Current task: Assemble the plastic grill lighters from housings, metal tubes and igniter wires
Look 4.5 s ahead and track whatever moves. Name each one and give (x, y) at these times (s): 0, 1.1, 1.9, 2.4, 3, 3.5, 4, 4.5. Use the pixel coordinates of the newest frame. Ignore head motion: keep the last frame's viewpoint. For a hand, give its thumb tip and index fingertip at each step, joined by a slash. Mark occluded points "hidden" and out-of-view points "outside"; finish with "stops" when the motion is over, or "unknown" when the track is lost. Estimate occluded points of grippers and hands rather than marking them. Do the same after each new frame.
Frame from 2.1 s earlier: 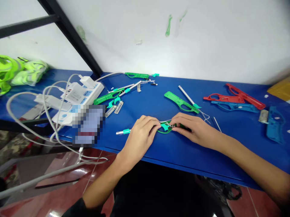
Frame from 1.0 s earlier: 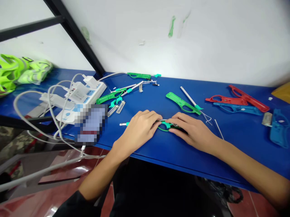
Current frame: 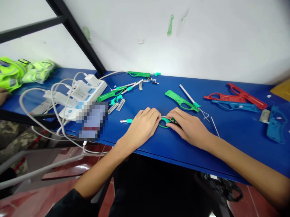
left hand: (161, 118)/(159, 119) (159, 122)/(160, 121) (161, 123)/(164, 119) (163, 126)/(165, 117) (162, 126)/(166, 116) (163, 126)/(166, 119) (163, 125)/(164, 119) (163, 126)/(163, 121)
right hand: (167, 124)/(166, 119) (177, 123)/(171, 122) (176, 123)/(169, 119) (181, 126)/(166, 122) (181, 127)/(167, 122) (182, 128)/(165, 123) (179, 129)/(167, 124) (178, 129)/(166, 123)

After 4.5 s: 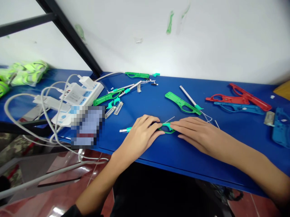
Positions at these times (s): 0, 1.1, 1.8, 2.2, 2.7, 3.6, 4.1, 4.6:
left hand: (164, 132)/(164, 126) (164, 134)/(164, 128) (165, 134)/(165, 128) (164, 134)/(165, 130) (165, 134)/(162, 130) (168, 137)/(168, 127) (164, 135)/(169, 129) (163, 133)/(169, 129)
right hand: (180, 135)/(167, 128) (174, 124)/(168, 116) (172, 124)/(171, 125) (174, 128)/(170, 128) (179, 133)/(171, 129) (178, 129)/(167, 126) (180, 129)/(173, 122) (279, 123)/(277, 120)

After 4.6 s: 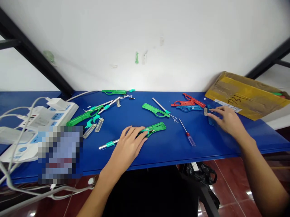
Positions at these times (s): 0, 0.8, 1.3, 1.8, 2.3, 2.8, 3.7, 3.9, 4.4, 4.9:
small clear gas tank: (206, 112) (177, 134) (161, 147) (156, 140) (153, 140) (155, 143) (154, 143) (151, 139) (149, 135) (130, 131)
left hand: (145, 137)/(149, 132) (163, 152)/(168, 139) (163, 151)/(163, 148) (160, 146)/(159, 145) (155, 144)/(156, 142) (157, 147)/(160, 149) (159, 148)/(160, 147) (156, 144)/(155, 141) (153, 140)/(154, 137) (134, 134)/(131, 132)
right hand: (208, 113)/(208, 112) (173, 155)/(162, 149) (221, 119)/(222, 117) unknown

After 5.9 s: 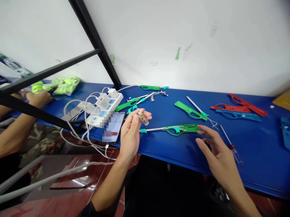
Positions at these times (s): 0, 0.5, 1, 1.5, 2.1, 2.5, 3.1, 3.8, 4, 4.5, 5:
small clear gas tank: (143, 118) (142, 118) (171, 119) (195, 140) (182, 135) (176, 133) (180, 139) (180, 139) (181, 140) (185, 140) (185, 139)
left hand: (137, 114)/(145, 110) (138, 112)/(145, 108) (168, 117)/(174, 116) (164, 121)/(169, 118) (186, 137)/(188, 133) (183, 137)/(182, 136) (186, 143)/(184, 141) (186, 142)/(184, 139) (185, 142)/(186, 140) (186, 142)/(188, 140) (186, 140)/(188, 139)
right hand: (198, 139)/(198, 126) (192, 135)/(193, 117) (171, 129)/(167, 120) (195, 143)/(188, 138) (189, 142)/(186, 137) (186, 144)/(183, 145) (190, 140)/(187, 136) (190, 141)/(192, 135) (191, 142)/(193, 139) (193, 141)/(198, 141) (192, 139)/(191, 138)

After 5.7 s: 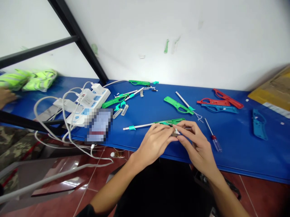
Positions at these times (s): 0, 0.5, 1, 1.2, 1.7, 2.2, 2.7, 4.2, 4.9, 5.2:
small clear gas tank: (175, 132) (176, 109) (179, 117) (181, 118) (179, 119) (178, 119) (177, 120) (176, 119) (173, 120) (173, 122)
left hand: (176, 138)/(178, 137) (170, 116)/(174, 115) (172, 123)/(171, 122) (170, 122)/(169, 123) (169, 120)/(169, 122) (169, 120)/(169, 122) (168, 117)/(168, 121) (171, 118)/(169, 123) (163, 130)/(162, 120) (162, 130)/(161, 121)
right hand: (179, 137)/(173, 126) (176, 114)/(168, 106) (179, 121)/(174, 118) (176, 121)/(174, 119) (175, 122)/(173, 119) (175, 122)/(172, 119) (175, 122)/(170, 120) (174, 121)/(170, 119) (176, 119)/(167, 118) (177, 120)/(169, 119)

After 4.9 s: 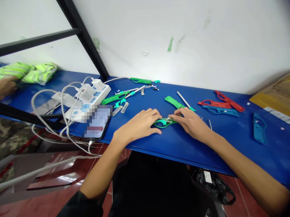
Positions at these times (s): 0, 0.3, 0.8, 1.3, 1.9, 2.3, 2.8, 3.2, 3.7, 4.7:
left hand: (163, 130)/(163, 120) (161, 130)/(161, 121) (160, 129)/(162, 122) (160, 129)/(162, 121) (161, 129)/(159, 124) (157, 128)/(159, 123) (156, 129)/(158, 123) (160, 132)/(161, 123) (159, 131)/(160, 125) (158, 131)/(158, 126)
right hand: (176, 119)/(167, 118) (178, 121)/(169, 119) (179, 123)/(171, 120) (172, 128)/(166, 122) (172, 128)/(166, 125) (171, 128)/(166, 125) (170, 131)/(166, 128) (169, 132)/(164, 125) (169, 132)/(166, 128) (168, 134)/(164, 128)

